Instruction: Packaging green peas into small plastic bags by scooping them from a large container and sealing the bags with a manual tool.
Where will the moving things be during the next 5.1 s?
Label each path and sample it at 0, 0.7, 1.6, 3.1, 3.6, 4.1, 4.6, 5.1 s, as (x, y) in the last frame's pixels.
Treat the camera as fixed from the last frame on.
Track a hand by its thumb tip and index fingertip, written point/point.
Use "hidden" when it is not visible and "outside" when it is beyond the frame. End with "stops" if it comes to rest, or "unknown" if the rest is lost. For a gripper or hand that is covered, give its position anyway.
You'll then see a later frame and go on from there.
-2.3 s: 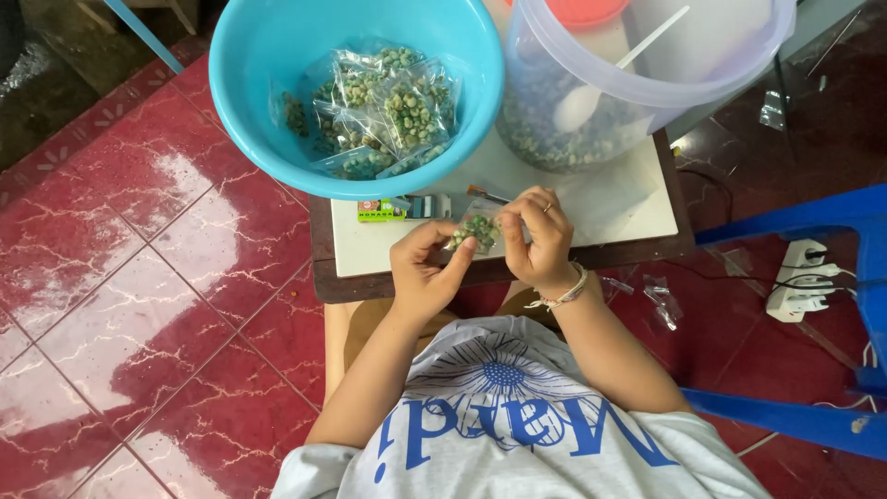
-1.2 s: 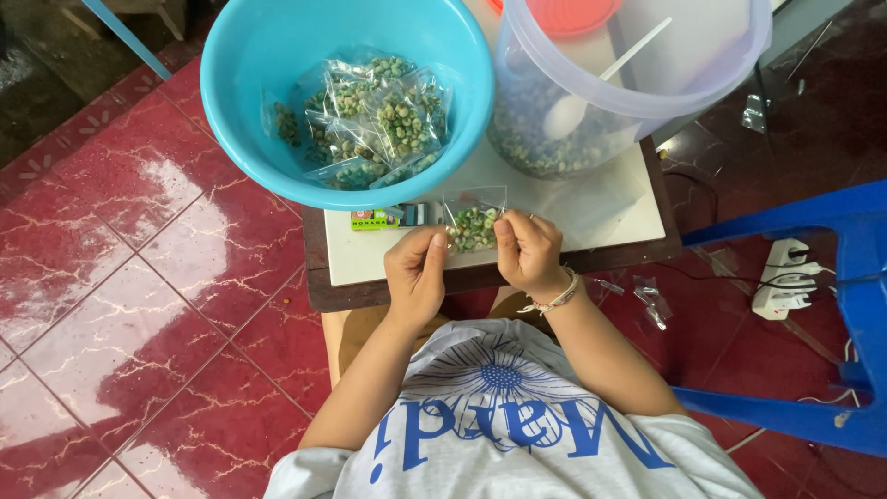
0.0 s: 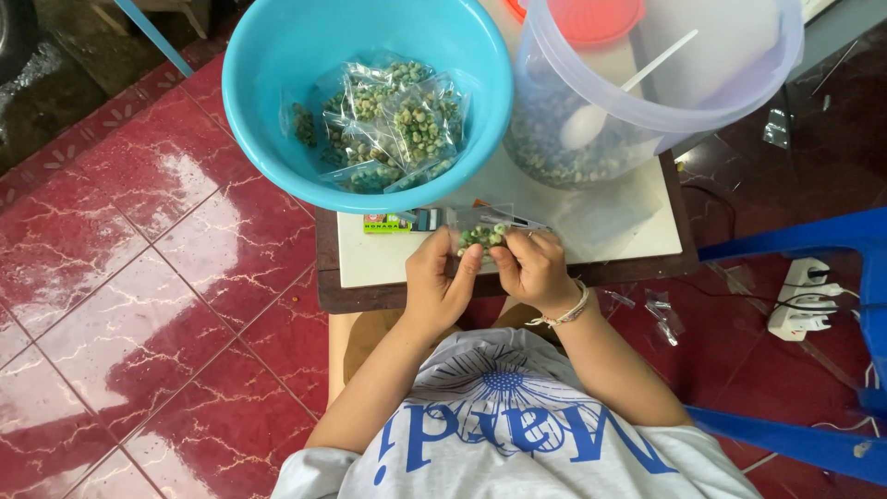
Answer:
small clear plastic bag of peas: (482, 234) (480, 239) (513, 166) (415, 146) stops
small clear plastic bag: hidden hidden hidden (587, 227) (513, 237) (500, 234) (505, 236) (501, 277)
left hand: (475, 247)/(469, 261) (472, 250)/(471, 264) (478, 255)/(475, 253) (489, 258)/(478, 245) (485, 252)/(482, 249) (482, 247)/(483, 238) (489, 254)/(479, 238) (504, 273)/(493, 245)
right hand: (493, 246)/(511, 262) (493, 250)/(503, 256) (529, 174)/(521, 183) (587, 242)/(587, 228) (528, 285)/(507, 217) (530, 226)/(529, 217) (532, 228)/(526, 242) (515, 248)/(520, 269)

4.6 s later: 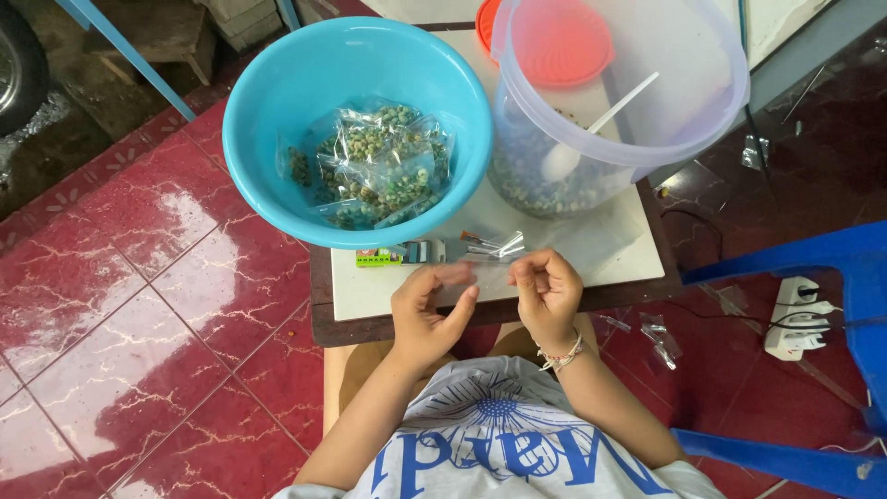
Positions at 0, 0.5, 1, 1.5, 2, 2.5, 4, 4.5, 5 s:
small clear plastic bag: (492, 266) (490, 306) (485, 300) (488, 286) (487, 286) (493, 294) (488, 315) (487, 321) (486, 308)
left hand: (477, 285)/(467, 270) (492, 302)/(480, 275) (491, 289)/(483, 271) (487, 287)/(471, 282) (484, 284)/(475, 286) (483, 287)/(473, 287) (485, 301)/(479, 303) (495, 315)/(490, 304) (488, 301)/(483, 298)
right hand: (518, 258)/(514, 271) (502, 278)/(508, 298) (503, 278)/(513, 298) (509, 279)/(508, 269) (505, 287)/(502, 265) (514, 297)/(505, 290) (516, 310)/(507, 317) (491, 320)/(491, 315) (496, 311)/(503, 311)

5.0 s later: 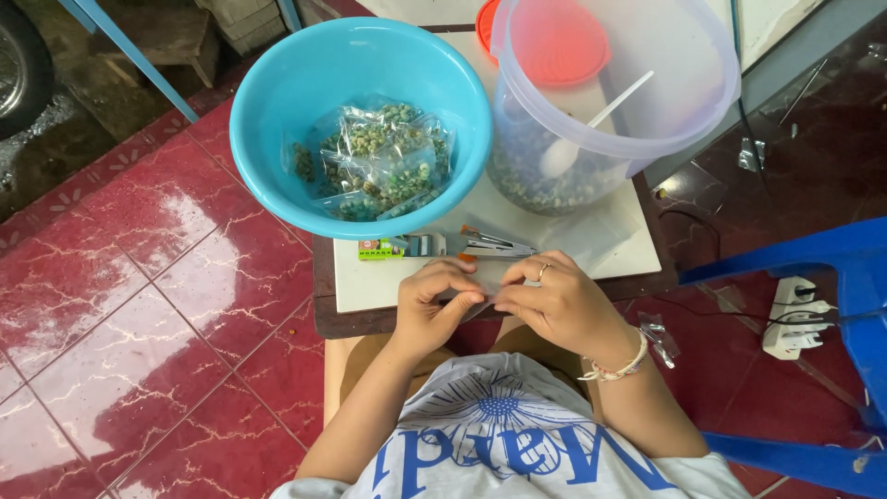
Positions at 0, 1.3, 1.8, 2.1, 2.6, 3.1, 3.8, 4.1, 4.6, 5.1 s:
small clear plastic bag: (485, 301) (495, 267) (498, 271) (498, 272) (516, 237) (522, 204) (540, 238) (535, 244) (535, 247) (537, 228)
white plastic spoon: (581, 136) (580, 144) (578, 139) (582, 167) (581, 146) (613, 95) (616, 162) (610, 170) (581, 196) (590, 172)
left hand: (487, 293)/(482, 291) (484, 282)/(476, 267) (487, 283)/(478, 269) (487, 282)/(479, 270) (509, 250)/(499, 236) (513, 216)/(501, 194) (520, 230)/(517, 211) (517, 230)/(516, 211) (517, 222)/(528, 211) (536, 238)/(546, 174)
right hand: (495, 304)/(502, 303) (609, 142)/(598, 134) (618, 114)/(597, 121) (624, 143)/(630, 162) (627, 124)/(608, 136) (661, 89)/(638, 82) (677, 148)/(643, 140) (666, 157)/(630, 152) (637, 171)/(612, 175) (645, 134)/(620, 141)

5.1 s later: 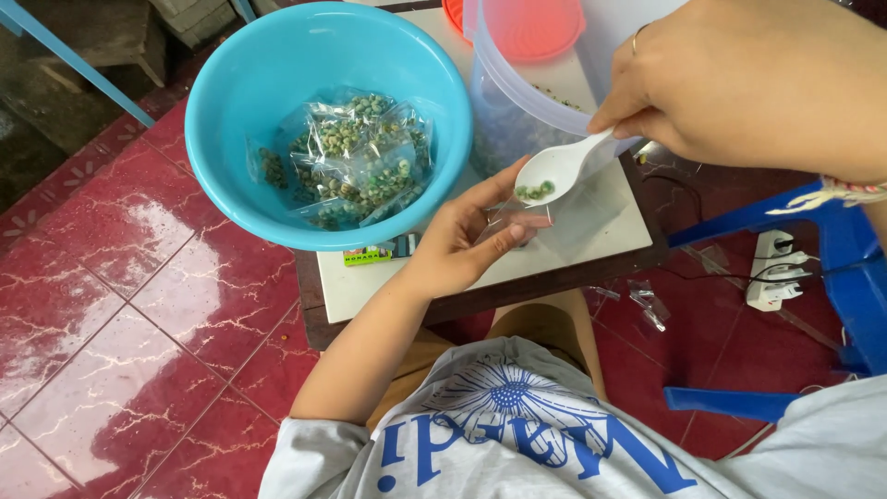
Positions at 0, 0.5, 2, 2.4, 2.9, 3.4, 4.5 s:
small clear plastic bag: (524, 219) (517, 196) (524, 229) (521, 222) (526, 195) (507, 179) (503, 182)
white plastic spoon: (575, 157) (590, 50) (568, 183) (575, 188) (591, 127) (578, 109) (584, 130)
left hand: (524, 230)/(529, 161) (501, 215)/(516, 149) (528, 252)/(541, 203) (532, 255)/(541, 215) (512, 216)/(531, 185) (509, 211)/(515, 164) (506, 213)/(510, 169)
right hand: (629, 112)/(603, 120) (630, 137)/(606, 96) (596, 210)/(564, 193) (592, 188)/(579, 190) (608, 184)/(585, 148) (624, 82)/(613, 92) (626, 92)/(603, 100)

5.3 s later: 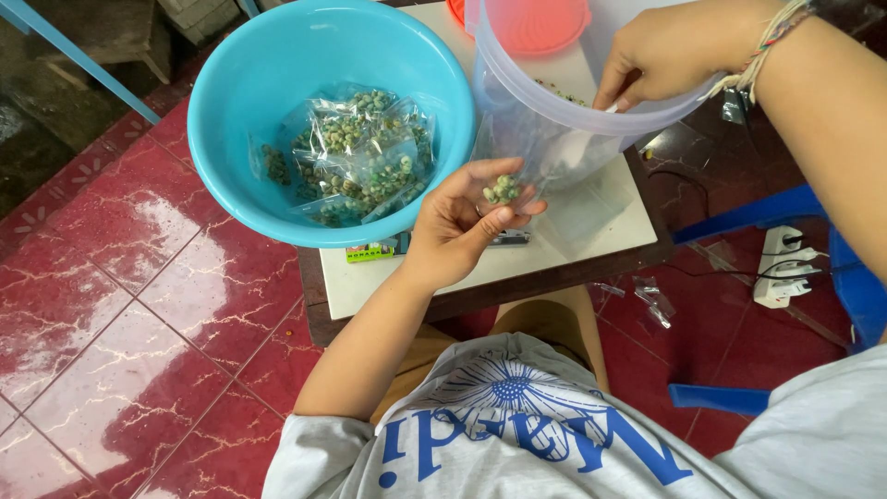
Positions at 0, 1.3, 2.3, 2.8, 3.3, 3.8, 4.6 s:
white plastic spoon: (585, 134) (613, 43) (551, 133) (577, 44) (590, 121) (583, 125) (607, 15)
right hand: (625, 108)/(599, 121) (663, 31)/(637, 24) (619, 99)/(588, 99) (666, 18)/(626, 1) (631, 81)/(602, 96) (626, 97)/(608, 112) (668, 1)/(644, 2)

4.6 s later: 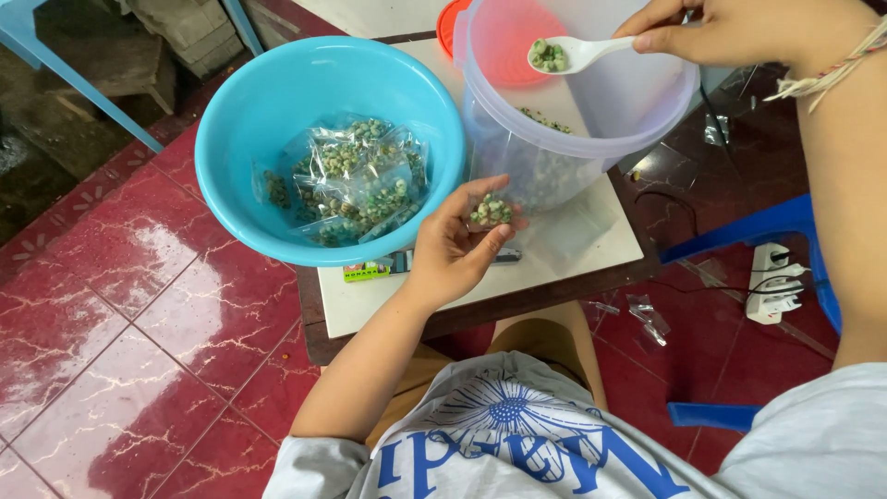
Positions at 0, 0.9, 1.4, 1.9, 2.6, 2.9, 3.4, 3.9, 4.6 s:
small clear plastic bag: (493, 205) (514, 210) (514, 207) (508, 209) (512, 206) (508, 203) (506, 198) (496, 194) (496, 196)
white plastic spoon: (585, 51) (556, 147) (555, 150) (529, 162) (540, 152) (575, 39) (563, 142) (552, 161) (555, 165)
left hand: (507, 226)/(506, 181) (516, 242)/(513, 200) (517, 238)/(518, 203) (511, 233)/(514, 192) (514, 232)/(517, 203) (509, 222)/(516, 187) (502, 223)/(510, 184) (493, 217)/(494, 175) (494, 219)/(497, 176)
right hand: (638, 39)/(617, 40) (620, 115)/(590, 107) (602, 116)/(581, 129) (586, 123)/(563, 143) (630, 106)/(610, 136) (634, 48)/(607, 50) (599, 116)/(586, 120) (582, 132)/(568, 139) (603, 122)/(602, 141)

